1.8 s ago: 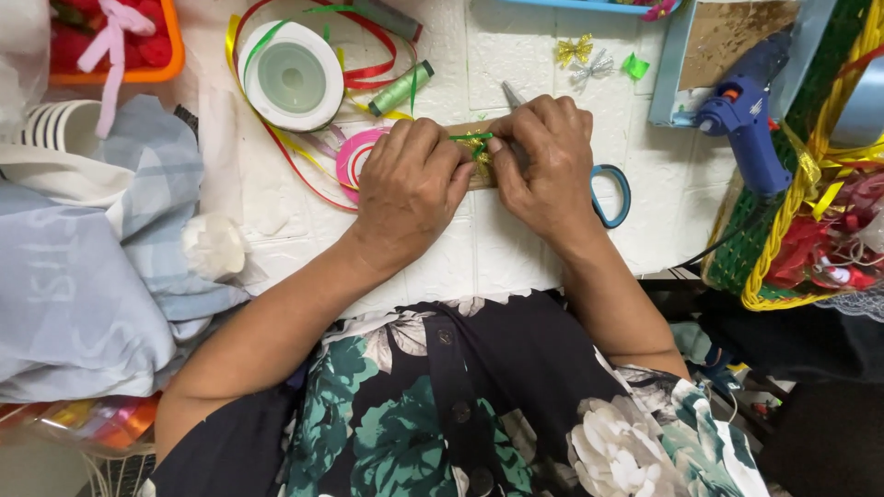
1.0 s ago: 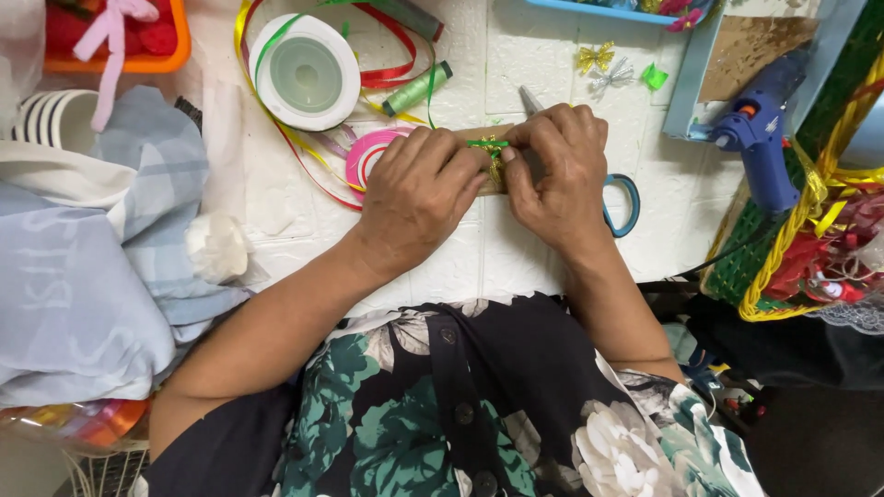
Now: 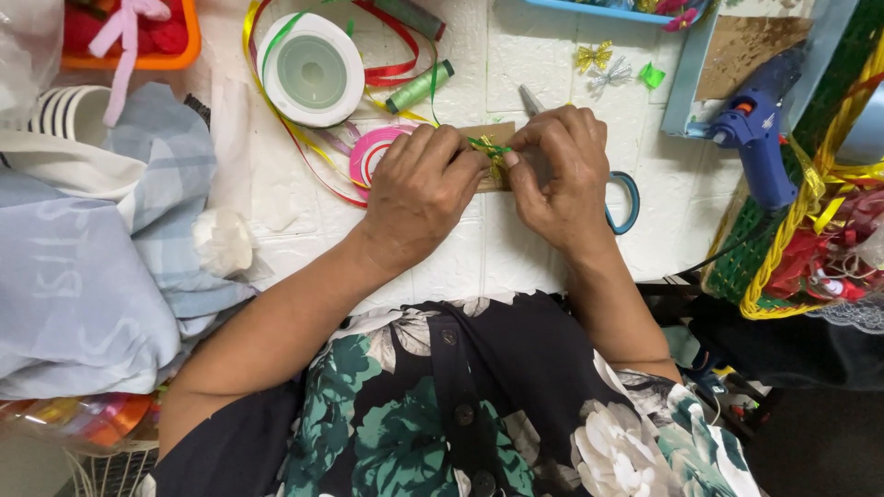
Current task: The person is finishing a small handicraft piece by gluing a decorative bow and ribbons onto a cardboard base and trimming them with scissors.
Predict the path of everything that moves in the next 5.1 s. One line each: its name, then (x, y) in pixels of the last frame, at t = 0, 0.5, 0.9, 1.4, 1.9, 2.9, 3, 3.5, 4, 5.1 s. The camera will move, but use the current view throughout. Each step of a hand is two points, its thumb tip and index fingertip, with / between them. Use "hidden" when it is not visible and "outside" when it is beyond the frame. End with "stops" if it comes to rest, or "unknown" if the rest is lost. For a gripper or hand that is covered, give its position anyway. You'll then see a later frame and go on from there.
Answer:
blue hot glue gun: (756, 130) (756, 130) (756, 130) (756, 130) (756, 130) (756, 130) (756, 130) (756, 130) (764, 116) (578, 202)
left hand: (484, 156)/(476, 163) (484, 159)/(473, 164) (484, 159)/(477, 160) (482, 157)/(472, 163) (484, 158)/(471, 162) (486, 159)/(489, 129) (487, 157)/(491, 130) (490, 158)/(490, 132) (482, 159)/(488, 132) (482, 156)/(481, 130)
right hand: (507, 149)/(513, 149) (503, 165)/(495, 153) (513, 160)/(504, 156) (516, 168)/(499, 163) (523, 174)/(497, 161) (522, 167)/(505, 145) (520, 167)/(505, 142) (617, 189)/(613, 161) (736, 188)/(798, 132) (576, 227)/(591, 220)

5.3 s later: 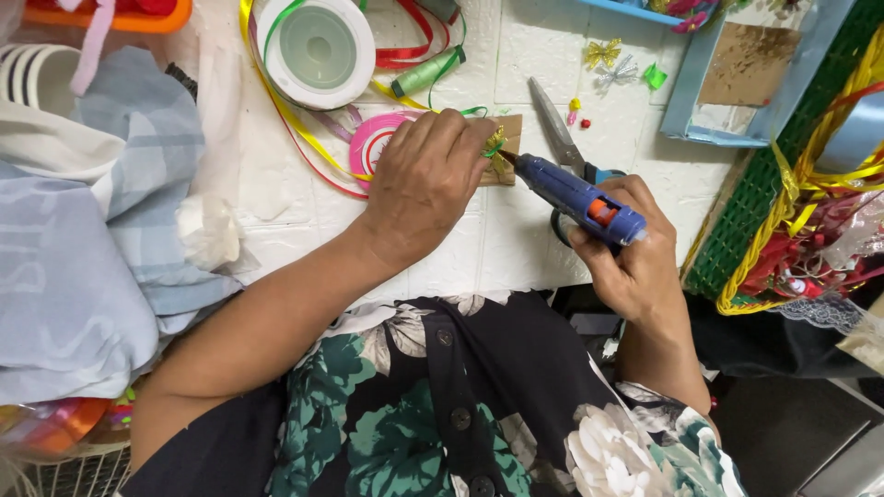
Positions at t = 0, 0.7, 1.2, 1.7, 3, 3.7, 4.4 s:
blue hot glue gun: (576, 197) (573, 195) (571, 196) (571, 195) (751, 136) stops
left hand: (488, 149)/(490, 122) (487, 150)/(490, 123) (487, 150)/(489, 123) (488, 150)/(489, 123) (488, 150)/(502, 109) (481, 144)/(502, 108) (484, 150)/(501, 115)
right hand: (573, 225)/(586, 218) (569, 218)/(583, 217) (566, 222)/(586, 219) (567, 223)/(587, 216) (748, 169)/(789, 144) (518, 117)/(501, 96) (518, 123)/(523, 120)

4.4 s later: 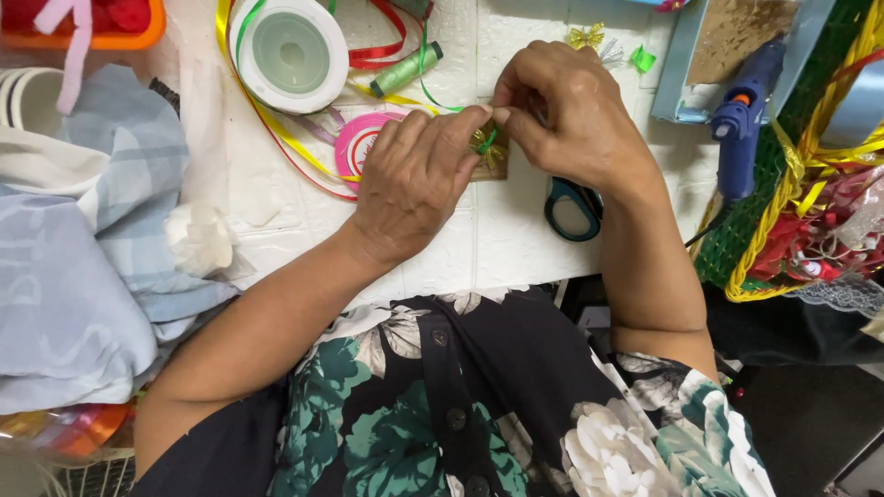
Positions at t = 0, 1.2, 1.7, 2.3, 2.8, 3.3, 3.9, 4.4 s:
left hand: (470, 144)/(481, 107) (509, 158)/(485, 141) (490, 140)/(472, 149) (478, 139)/(471, 153) (475, 142)/(468, 150) (476, 144)/(460, 153) (474, 142)/(464, 151) (468, 145)/(459, 153)
right hand: (502, 115)/(506, 111) (501, 117)/(510, 117) (509, 125)/(513, 121) (515, 148)/(525, 149) (518, 138)/(520, 135) (501, 141)/(509, 145) (497, 123)/(501, 118) (496, 121)/(500, 117)

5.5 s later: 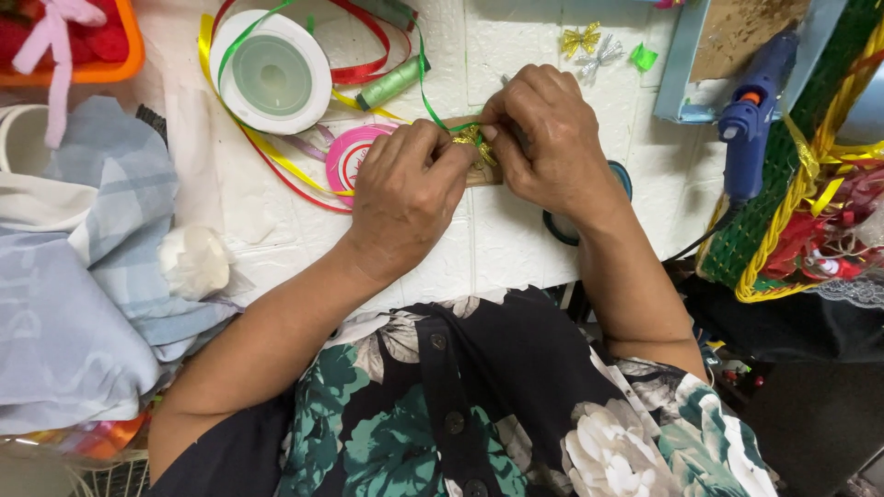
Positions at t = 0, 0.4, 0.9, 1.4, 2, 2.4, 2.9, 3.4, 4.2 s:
blue-handled scissors: (564, 214) (564, 214) (564, 214) (565, 156) (557, 167) (554, 200) (536, 192) (533, 190) (542, 191)
right hand: (496, 124)/(496, 121) (498, 126)/(495, 122) (505, 119)/(498, 122) (552, 157)/(587, 136) (558, 185)/(572, 160) (557, 213)/(542, 169) (540, 200)/(520, 164) stops

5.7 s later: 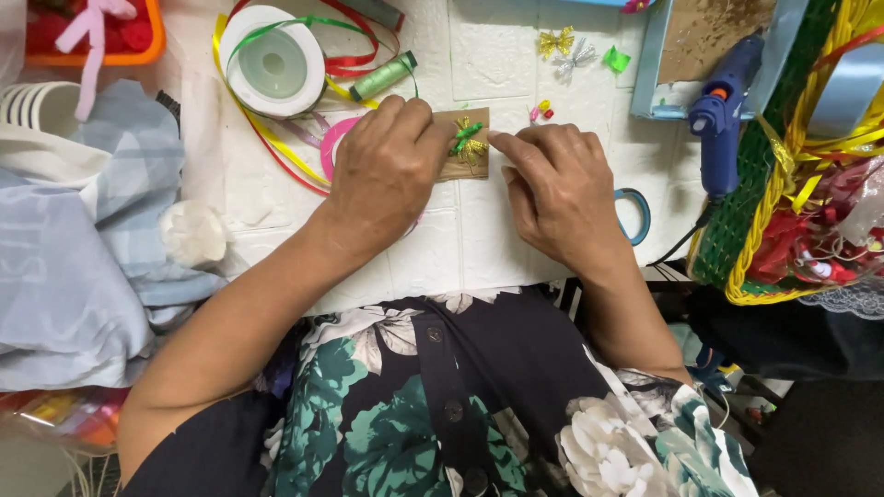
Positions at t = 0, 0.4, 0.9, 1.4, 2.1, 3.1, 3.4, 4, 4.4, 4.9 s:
right hand: (514, 164)/(492, 136) (512, 145)/(490, 119) (516, 145)/(490, 133) (505, 146)/(476, 138) (499, 149)/(472, 141) (497, 149)/(473, 143) (495, 149)/(473, 143) (505, 148)/(482, 142) (493, 153)/(475, 144) (494, 147)/(491, 148)

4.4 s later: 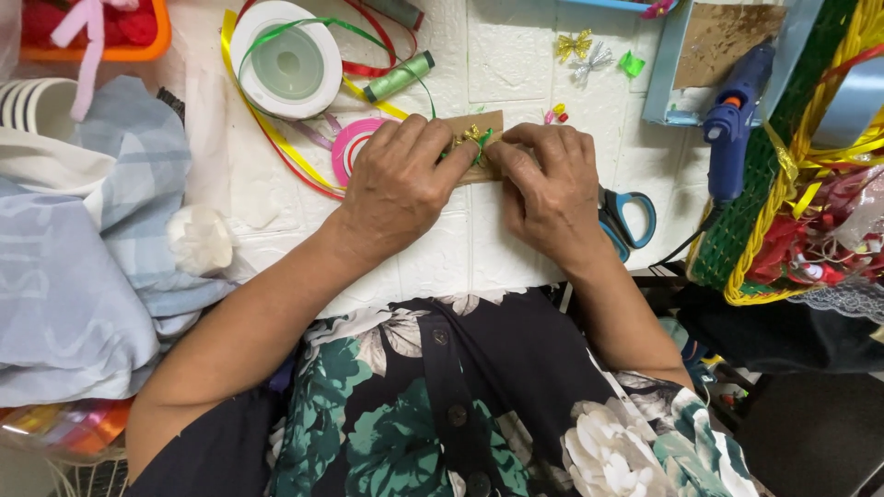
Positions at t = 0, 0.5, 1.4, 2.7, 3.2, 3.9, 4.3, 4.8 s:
blue hot glue gun: (733, 117) (733, 117) (733, 117) (735, 112) (651, 198) (552, 192) stops
left hand: (470, 149)/(468, 147) (463, 144)/(463, 148) (468, 144)/(466, 145) (460, 132)/(465, 139) stops
right hand: (509, 158)/(491, 149) (509, 152)/(507, 154) (506, 148)/(490, 145) (711, 158)/(768, 117) (636, 220)/(653, 206) (555, 209)/(565, 200) stops

